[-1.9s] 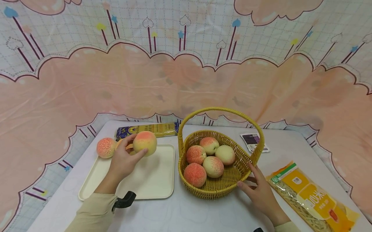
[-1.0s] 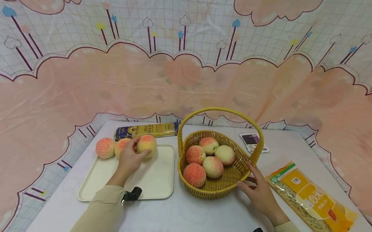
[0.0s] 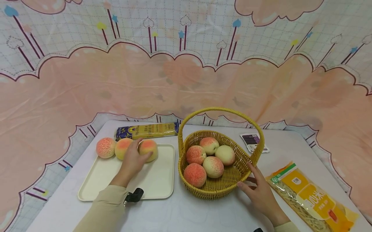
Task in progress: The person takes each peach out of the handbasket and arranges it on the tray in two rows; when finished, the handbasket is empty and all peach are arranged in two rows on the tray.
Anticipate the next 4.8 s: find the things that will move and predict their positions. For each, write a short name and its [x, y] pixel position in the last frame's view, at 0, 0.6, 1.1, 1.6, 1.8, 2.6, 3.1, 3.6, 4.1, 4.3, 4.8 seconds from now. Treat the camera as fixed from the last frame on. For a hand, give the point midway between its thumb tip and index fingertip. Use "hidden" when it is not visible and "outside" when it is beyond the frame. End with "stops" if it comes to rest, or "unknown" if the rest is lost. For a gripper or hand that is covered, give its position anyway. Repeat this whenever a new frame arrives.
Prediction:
left hand: [143, 145] [141, 142] [141, 142] [141, 143] [141, 142] [155, 150] [190, 158] [207, 155] [213, 159] [214, 160] [216, 162]

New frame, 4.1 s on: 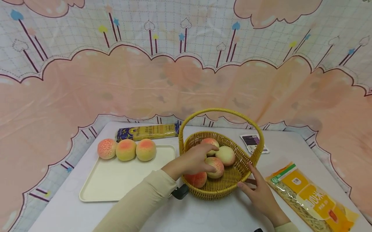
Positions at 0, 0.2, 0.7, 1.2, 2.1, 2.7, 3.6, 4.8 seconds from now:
pale green peach with pink speckles: [214, 168] [214, 168] [214, 167] [214, 168] [216, 168] [218, 161] [203, 164] [162, 154]
left hand: [213, 159] [214, 161] [216, 162] [217, 163] [215, 165] [217, 156] [200, 160] [160, 153]

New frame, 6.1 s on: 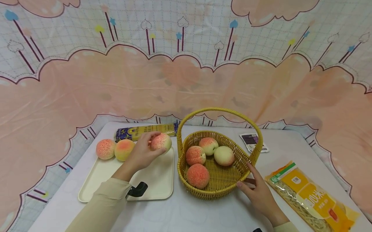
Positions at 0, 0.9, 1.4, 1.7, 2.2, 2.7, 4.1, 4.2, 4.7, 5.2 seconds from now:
pale green peach with pink speckles: [160, 143] [166, 145] [169, 148] [169, 150] [169, 152] [168, 151] [163, 149] stops
left hand: [160, 141] [166, 145] [169, 147] [168, 147] [166, 149] [166, 147] [161, 142] [161, 142] [162, 142] [161, 154]

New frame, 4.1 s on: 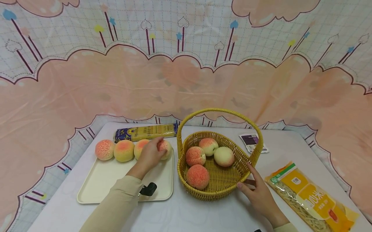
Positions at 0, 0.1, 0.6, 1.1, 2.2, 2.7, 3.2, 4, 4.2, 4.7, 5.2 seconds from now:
left hand: [161, 143] [161, 143] [162, 143] [161, 155] [191, 168] [200, 165] [202, 166] [201, 172] [201, 173] [201, 177] [201, 177]

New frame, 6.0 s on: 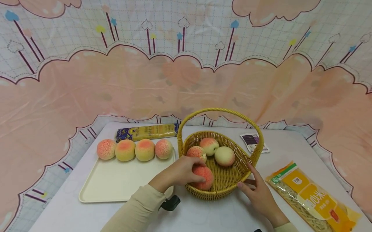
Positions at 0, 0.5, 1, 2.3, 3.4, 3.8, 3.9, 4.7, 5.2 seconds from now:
red peach: [202, 178] [203, 177] [191, 174] [115, 177] [90, 188] [86, 189] stops
left hand: [201, 174] [201, 171] [188, 167] [113, 173] [86, 183] [82, 184] [83, 183] [83, 180] [86, 181]

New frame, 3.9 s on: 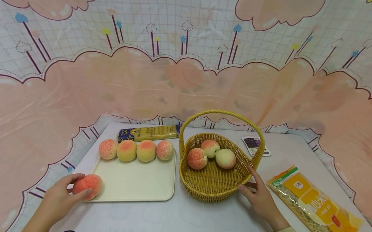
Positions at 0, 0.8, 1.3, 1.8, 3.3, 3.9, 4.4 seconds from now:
left hand: [85, 182] [85, 179] [88, 180] [87, 181] [112, 171] [154, 169] [179, 169]

